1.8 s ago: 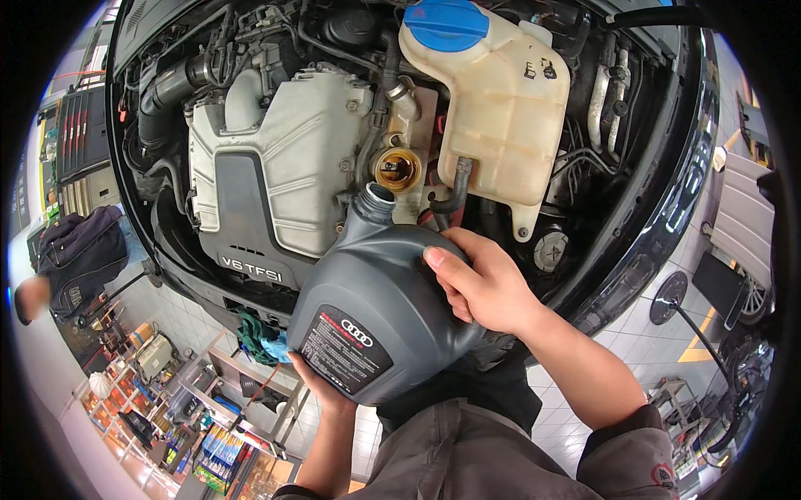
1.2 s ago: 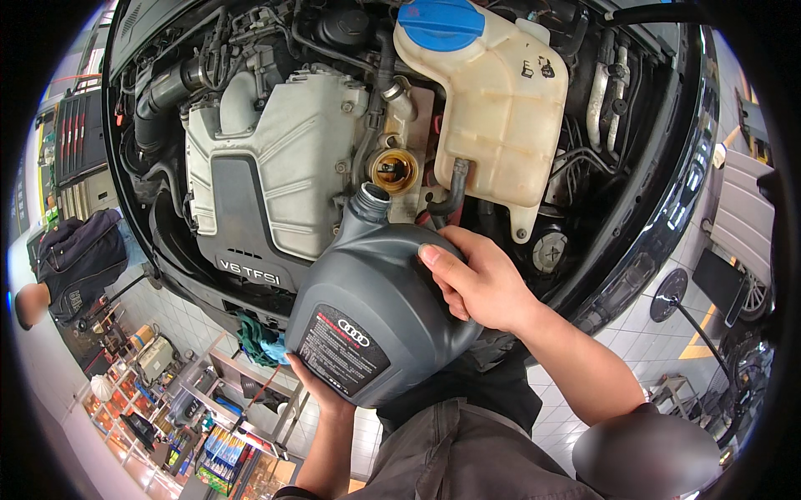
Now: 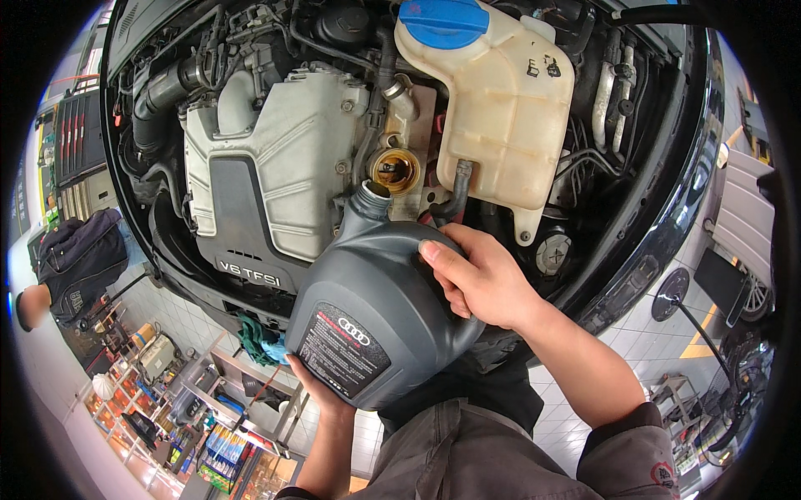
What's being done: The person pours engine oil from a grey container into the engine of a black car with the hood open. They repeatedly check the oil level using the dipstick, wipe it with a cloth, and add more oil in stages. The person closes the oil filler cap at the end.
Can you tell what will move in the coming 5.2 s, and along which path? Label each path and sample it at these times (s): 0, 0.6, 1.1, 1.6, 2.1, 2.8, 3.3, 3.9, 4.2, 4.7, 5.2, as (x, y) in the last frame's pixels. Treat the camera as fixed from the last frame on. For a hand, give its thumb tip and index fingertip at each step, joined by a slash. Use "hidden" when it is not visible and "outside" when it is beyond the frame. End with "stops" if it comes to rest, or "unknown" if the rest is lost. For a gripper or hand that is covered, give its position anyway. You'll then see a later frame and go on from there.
grey Audi engine oil jug: (378, 306) (376, 306) (373, 306) (373, 309) (372, 312) (369, 315) (370, 317) (368, 318) stops
right hand: (424, 242)/(441, 270) (420, 241)/(434, 269) (416, 240)/(435, 269) (414, 245)/(434, 274) (411, 247)/(431, 274) (409, 250)/(429, 278) (408, 253)/(424, 279) (405, 256)/(424, 282) (404, 258)/(424, 284) stops

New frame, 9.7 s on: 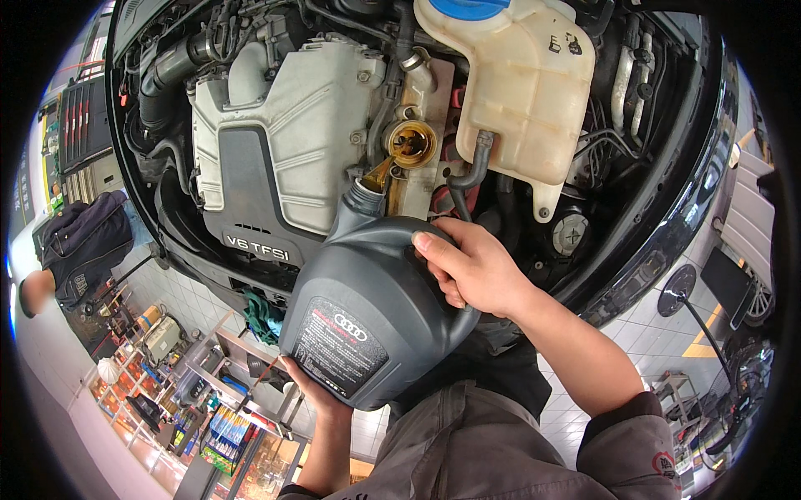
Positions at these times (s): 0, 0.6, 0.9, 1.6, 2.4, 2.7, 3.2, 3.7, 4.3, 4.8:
grey Audi engine oil jug: (374, 304) (378, 295) (384, 288) (388, 281) (380, 275) (407, 331) outside (260, 455) (252, 430) (251, 433)
left hand: (283, 357)/(308, 330) (283, 348)/(308, 320) (285, 335)/(311, 307) (289, 330)/(318, 298) (293, 318)/(323, 288) (309, 321)/(364, 291) (387, 408)/(392, 405) (407, 419)/(413, 415) (395, 436)/(400, 434) (333, 409)/(334, 406)
right hand: (417, 235)/(429, 262) (425, 225)/(442, 257) (437, 214)/(450, 245) (442, 209)/(451, 240) (434, 225)/(450, 237) (417, 486)/(423, 448) outside (251, 466)/(250, 461) (250, 443)/(246, 434) (380, 412)/(384, 400)

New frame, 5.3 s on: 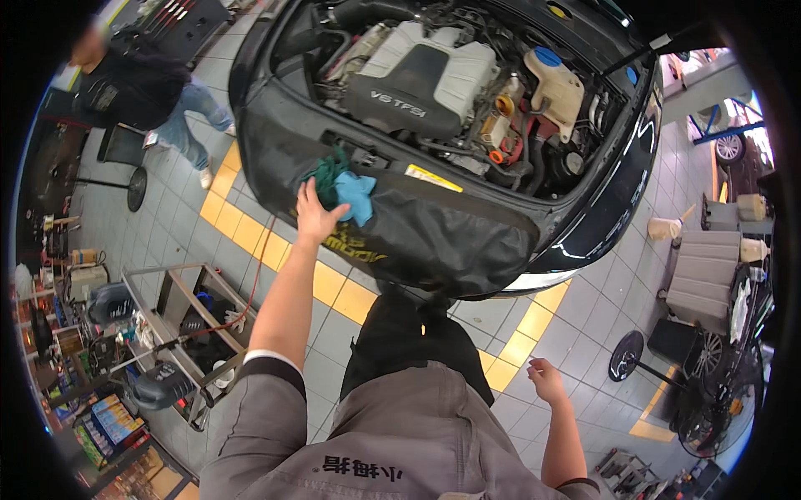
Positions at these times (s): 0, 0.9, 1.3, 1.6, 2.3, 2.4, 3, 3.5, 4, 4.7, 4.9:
bunch of blue and green cloths: (340, 187) (413, 310) (405, 301) (395, 306) (400, 241) (406, 219) (486, 176) (402, 172) (308, 168) (308, 180) (287, 183)
orange-handled oil dipstick: (496, 156) (494, 164) (490, 168) (490, 167) (684, 166) (723, 196) (512, 174) (494, 217) (535, 253) (555, 282) (574, 283)
left hand: (344, 210)/(312, 180) (406, 330)/(396, 299) (404, 310)/(391, 285) (401, 319)/(386, 296) (394, 239)/(385, 220) (401, 212)/(396, 200) (472, 177)/(489, 171) (408, 160)/(409, 150) (301, 156)/(320, 145) (293, 166)/(301, 161) (269, 173)/(278, 166)
right hand: (533, 366)/(534, 362) (499, 173)/(502, 174) (490, 174)/(496, 178) (489, 173)/(497, 179) (700, 179)/(692, 190) (742, 213)/(732, 223) (523, 191)/(511, 207) (522, 238)/(514, 254) (586, 282)/(578, 295) (592, 309)/(587, 316) (611, 306)/(604, 315)

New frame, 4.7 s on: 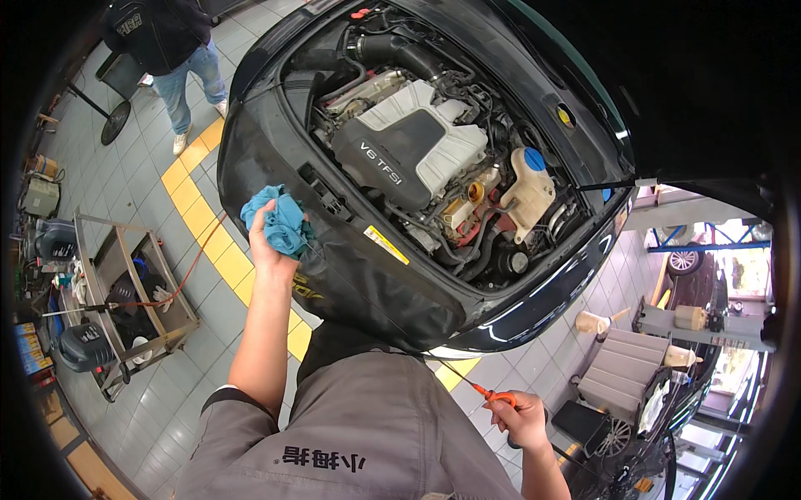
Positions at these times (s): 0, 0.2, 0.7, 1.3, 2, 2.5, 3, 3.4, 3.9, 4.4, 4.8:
bunch of blue and green cloths: (279, 222) (259, 214) (416, 291) (291, 227) (258, 209) (502, 297) (500, 272) (500, 263) (496, 261) (494, 233) (311, 225)
orange-handled oil dipstick: (466, 377) (480, 382) (422, 298) (463, 363) (524, 381) (560, 379) (533, 346) (531, 334) (530, 328) (518, 276) (467, 247)
left hand: (269, 203)/(277, 198) (246, 198)/(255, 191) (383, 278)/(399, 263) (287, 210)/(298, 198) (265, 200)/(269, 190) (476, 340)/(501, 307) (477, 306)/(486, 279) (476, 300)/(481, 273) (475, 300)/(474, 274) (471, 275)/(470, 244) (311, 232)/(298, 211)
right hand: (493, 401)/(487, 405) (509, 403)/(502, 408) (418, 305)/(412, 310) (492, 381)/(486, 390) (543, 397)/(534, 404) (588, 412)/(578, 423) (553, 371)/(544, 381) (555, 356)/(546, 367) (556, 346)/(549, 360) (540, 286)/(537, 297) (468, 248)/(472, 255)

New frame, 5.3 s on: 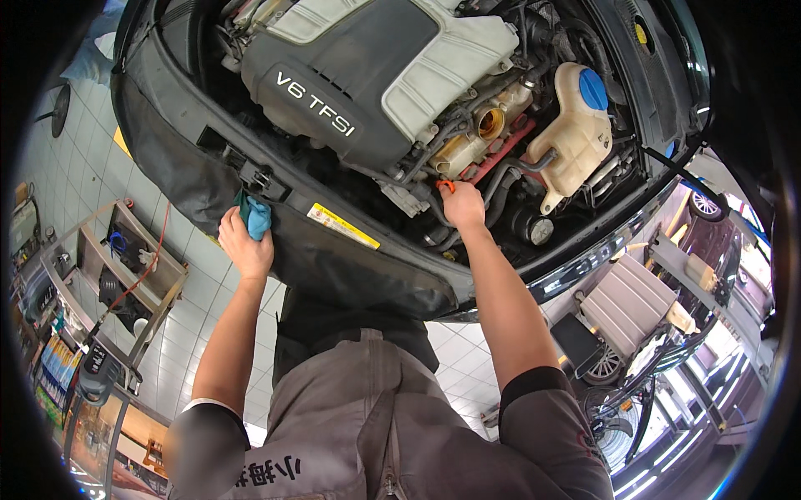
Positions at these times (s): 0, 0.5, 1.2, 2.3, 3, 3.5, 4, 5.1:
bunch of blue and green cloths: (254, 215) (254, 217) (193, 201) (222, 203) stops
orange-handled oil dipstick: (446, 186) (445, 189) (456, 190) (496, 415) (484, 407) (511, 384) (532, 313) (528, 273)
left hand: (261, 226)/(239, 206) (260, 227)/(239, 207) (202, 199)/(170, 187) outside outside (441, 465)/(474, 450) (483, 236)/(489, 248) (464, 203)/(477, 216)
right hand: (442, 187)/(449, 196) (440, 187)/(446, 194) (459, 192)/(465, 197) (610, 473)/(607, 455) (639, 454)/(628, 444) (636, 432)/(626, 423) (582, 377)/(570, 375) (563, 314)/(563, 314)

